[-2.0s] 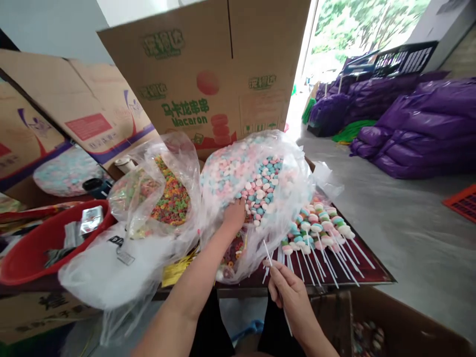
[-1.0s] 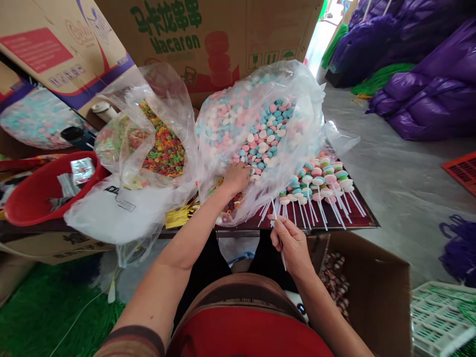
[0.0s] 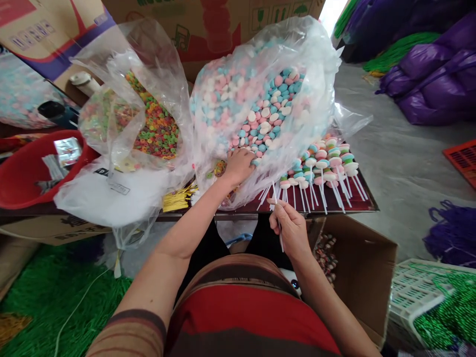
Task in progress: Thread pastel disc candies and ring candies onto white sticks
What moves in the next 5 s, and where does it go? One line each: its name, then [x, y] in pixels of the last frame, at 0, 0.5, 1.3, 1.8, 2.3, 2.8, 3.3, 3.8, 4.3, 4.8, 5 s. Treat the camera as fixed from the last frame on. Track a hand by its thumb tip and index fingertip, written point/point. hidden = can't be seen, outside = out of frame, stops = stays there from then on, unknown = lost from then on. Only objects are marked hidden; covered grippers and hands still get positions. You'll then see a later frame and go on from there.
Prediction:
white stick: [278, 218] [261, 203] [264, 211] [266, 214] [269, 210] [272, 210] [269, 210] [251, 186] [256, 191] [254, 204] [254, 206]
blue and white disc candy: hidden [248, 176] [256, 192] [266, 207] [268, 202] [270, 203] [268, 204] [249, 181] [254, 185] [251, 199] [250, 201]
left hand: [251, 163]/[254, 161] [248, 182]/[247, 173] [247, 197]/[255, 190] [259, 211]/[271, 205] [234, 182]/[240, 181] [227, 182]/[231, 181] [225, 180]/[229, 180] [230, 187]/[237, 186] [236, 187]/[240, 189] [237, 183]/[237, 181] [242, 192]/[240, 190]
right hand: [276, 203]/[266, 200] [258, 206]/[250, 193] [258, 206]/[250, 207] [261, 212]/[267, 231] [266, 207]/[262, 214] [268, 209]/[264, 215] [266, 210]/[262, 216] [245, 187]/[243, 190] [251, 192]/[247, 196] [250, 206]/[248, 216] [248, 207]/[247, 216]

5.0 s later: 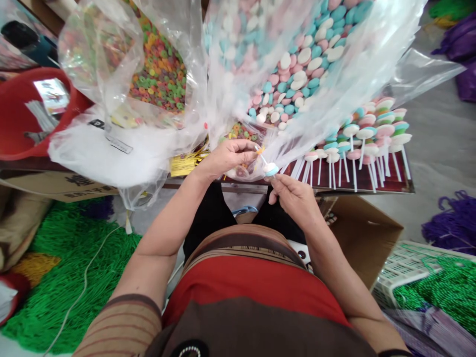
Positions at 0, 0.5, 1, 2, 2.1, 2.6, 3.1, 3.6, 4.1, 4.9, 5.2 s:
white stick: [274, 176] [273, 177] [273, 175] [292, 169] [292, 169] [287, 169] [295, 167] [295, 167] [278, 165] [275, 173] [272, 173]
blue and white disc candy: [271, 170] [270, 171] [270, 168] [291, 164] [291, 164] [287, 165] [295, 162] [294, 162] [276, 160] [272, 169] [269, 169]
orange ring candy: [259, 151] [264, 161] [266, 156] [290, 157] [290, 157] [285, 158] [295, 155] [294, 156] [274, 154] [270, 164] [267, 163]
pink and white disc candy: hidden hidden hidden hidden hidden hidden hidden [265, 115] [243, 154] stops
left hand: [265, 157]/[260, 156] [259, 136]/[256, 143] [273, 145]/[263, 157] [276, 119]/[280, 121] [272, 116]/[276, 118] [267, 118]/[270, 119] [266, 120]/[265, 122] [266, 120]/[270, 121] [235, 158]/[242, 152] [250, 149]/[250, 153] [252, 143]/[255, 147]
right hand: [268, 176]/[263, 187] [269, 179]/[260, 184] [267, 175]/[261, 184] [290, 168]/[279, 176] [289, 169]/[280, 178] [285, 169]/[276, 177] [293, 168]/[286, 177] [292, 167]/[284, 175] [273, 163]/[269, 174] [272, 174]/[270, 187] [270, 176]/[264, 187]

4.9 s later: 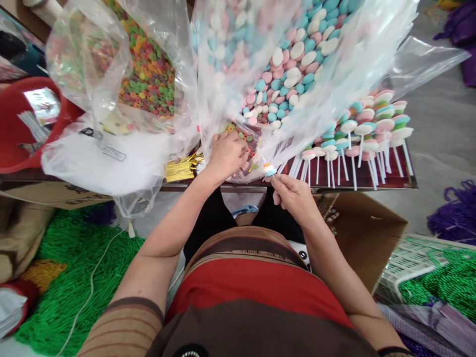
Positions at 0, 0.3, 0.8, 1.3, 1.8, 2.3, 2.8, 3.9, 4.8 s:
white stick: [271, 175] [268, 175] [271, 180] [271, 185] [270, 181] [289, 164] [247, 157] [267, 140] [268, 181]
blue and white disc candy: [269, 171] [265, 171] [268, 176] [268, 181] [268, 176] [289, 163] [247, 155] [266, 141] [266, 178]
orange ring candy: [266, 166] [262, 165] [264, 172] [264, 174] [265, 171] [289, 157] [244, 151] [266, 132] [262, 172]
pink and white disc candy: [240, 157] [241, 158] [244, 165] [245, 165] hidden hidden hidden [251, 151] [248, 145]
orange ring candy: hidden [248, 144] [248, 153] [255, 150] [264, 168] [288, 153] [242, 149] [266, 128] [261, 169]
left hand: [246, 150]/[246, 154] [246, 144]/[250, 148] [246, 154]/[248, 156] [253, 151]/[248, 153] [261, 137]/[268, 149] [251, 149]/[252, 146] [236, 155]/[239, 157] [258, 150]/[254, 147] [247, 139]/[252, 135]
right hand: [268, 176]/[267, 189] [266, 178]/[261, 189] [273, 185]/[266, 192] [267, 187]/[260, 195] [268, 181]/[260, 189] [277, 167]/[272, 175] [245, 164]/[244, 164] [258, 149]/[254, 157] [269, 189]/[257, 193]

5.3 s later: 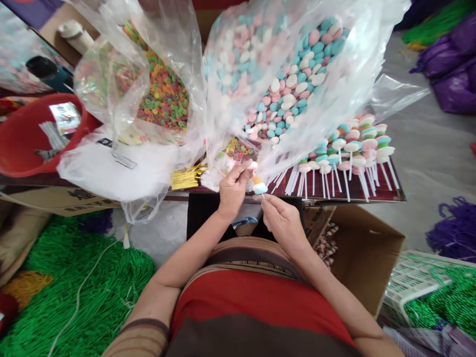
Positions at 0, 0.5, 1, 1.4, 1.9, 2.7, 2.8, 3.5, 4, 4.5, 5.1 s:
white stick: [262, 193] [283, 181] [298, 181] [296, 182] [294, 184] [276, 182] [271, 183] [270, 185] [278, 187] [267, 190] [267, 191]
blue and white disc candy: [260, 188] [282, 181] [297, 181] [296, 182] [294, 184] [276, 182] [271, 183] [270, 185] [277, 186] [267, 190] [267, 191]
orange ring candy: [258, 182] [284, 176] [298, 176] [297, 177] [294, 179] [274, 178] [268, 177] [269, 181] [277, 181] [265, 185] [264, 186]
pink and white disc candy: [252, 167] [285, 166] [301, 166] [299, 168] [296, 169] [273, 169] [266, 168] [267, 172] [275, 172] [261, 177] [260, 178]
orange ring candy: [257, 179] [284, 173] [299, 174] [297, 175] [295, 176] [274, 175] [268, 175] [268, 179] [277, 180] [263, 182] [262, 183]
orange ring candy: hidden hidden hidden hidden hidden [251, 135] [252, 142] [265, 166] [274, 167] [257, 172] [256, 174]
left hand: [251, 165]/[253, 161] [258, 145]/[265, 141] [268, 137]/[272, 131] [255, 135]/[255, 133] [252, 133]/[256, 133] [255, 131]/[250, 132] [255, 137]/[248, 140] [264, 160]/[261, 145] [240, 178]/[239, 180] [250, 154]/[243, 159] [256, 156]/[247, 160]
right hand: [260, 196]/[252, 202] [278, 182]/[270, 189] [296, 182]/[283, 190] [296, 185]/[282, 192] [293, 187]/[280, 194] [276, 186]/[265, 195] [270, 186]/[261, 196] [269, 188]/[263, 195] [275, 190]/[267, 196] [266, 194]/[258, 201] [266, 194]/[258, 202]

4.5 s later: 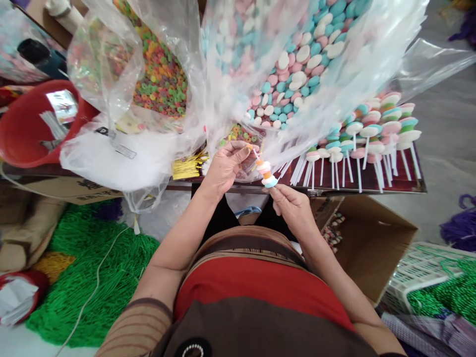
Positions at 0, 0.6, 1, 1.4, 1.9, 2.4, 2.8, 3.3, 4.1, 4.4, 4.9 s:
white stick: [270, 181] [269, 183] [278, 180] [289, 177] [293, 175] [298, 171] [295, 141] [284, 148] [286, 154] [279, 155] [288, 161]
blue and white disc candy: [270, 181] [269, 183] [278, 180] [289, 176] [293, 175] [298, 170] [295, 140] [284, 149] [285, 154] [279, 155] [288, 161]
orange ring candy: [268, 177] [267, 177] [279, 175] [291, 170] [295, 169] [301, 164] [300, 131] [286, 142] [287, 147] [279, 148] [287, 153]
pink and white disc candy: [264, 168] [262, 169] [278, 167] [289, 161] [295, 159] [299, 153] [299, 118] [285, 128] [286, 134] [279, 137] [287, 141]
orange ring candy: [266, 174] [266, 174] [279, 173] [291, 168] [296, 166] [301, 160] [301, 127] [285, 138] [287, 144] [280, 145] [287, 150]
orange ring candy: [260, 163] [259, 164] [278, 162] [290, 155] [296, 154] [300, 147] [302, 110] [286, 121] [287, 127] [278, 130] [285, 134]
orange ring candy: [251, 147] [256, 155] [277, 159] [290, 151] [295, 150] [300, 143] [303, 105] [286, 117] [287, 124] [279, 125] [285, 130]
pink and white disc candy: hidden hidden hidden hidden hidden hidden [277, 144] [269, 157] [270, 162] [267, 162] [250, 156]
left hand: [252, 143]/[245, 149] [258, 145]/[249, 149] [272, 140]/[276, 139] [265, 125]/[265, 126] [256, 111]/[257, 108] [254, 114]/[256, 118] [284, 135]/[273, 142] [277, 158]/[267, 154] [275, 172]/[278, 155] [272, 168]/[273, 156] [257, 152]/[255, 154]
right hand: [269, 186]/[260, 193] [269, 186]/[261, 194] [277, 182]/[269, 191] [288, 177]/[278, 186] [293, 178]/[283, 186] [297, 173]/[288, 180] [290, 139]/[285, 160] [276, 153]/[276, 168] [269, 162]/[277, 177] [269, 164]/[273, 179] [277, 168]/[269, 176]

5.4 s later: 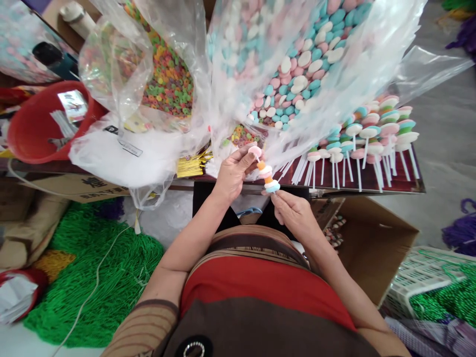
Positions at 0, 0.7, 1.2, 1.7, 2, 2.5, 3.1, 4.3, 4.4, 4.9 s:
white stick: [272, 186] [274, 181] [276, 178] [474, 132] [409, 130] [412, 140] stops
blue and white disc candy: [272, 185] [274, 180] [274, 177] [469, 131] [408, 127] [410, 133] stops
orange ring candy: [269, 180] [268, 176] [269, 172] [466, 119] hidden hidden hidden hidden hidden hidden
pink and white disc candy: [265, 172] [266, 168] [268, 164] [475, 104] [406, 114] stops
orange ring candy: [268, 178] [267, 173] [268, 170] [467, 115] hidden hidden hidden hidden hidden hidden
orange ring candy: [262, 166] [260, 162] [263, 160] [473, 92] hidden hidden hidden hidden hidden hidden
orange ring candy: [260, 164] [259, 159] [262, 158] [474, 88] hidden hidden hidden hidden hidden hidden
pink and white disc candy: [254, 152] [255, 156] [261, 152] outside [406, 101] stops
white stick: hidden hidden hidden hidden hidden hidden hidden [260, 190] [255, 192] [261, 173]
left hand: [256, 149]/[256, 146] [257, 158]/[256, 152] [260, 153]/[258, 148] [276, 168]/[283, 162] [265, 166]/[273, 161] [255, 159]/[262, 154] [258, 163]/[266, 162] [255, 166]/[264, 167] [261, 177]/[268, 181] [267, 182]/[265, 200]
right hand: [270, 193]/[258, 198] [272, 187]/[262, 199] [273, 182]/[265, 188] [441, 149]/[408, 154] [405, 141]/[399, 134] [398, 150]/[389, 138] [274, 172]/[270, 176] [267, 152]/[268, 157] [268, 148]/[270, 154] [261, 165]/[258, 162]

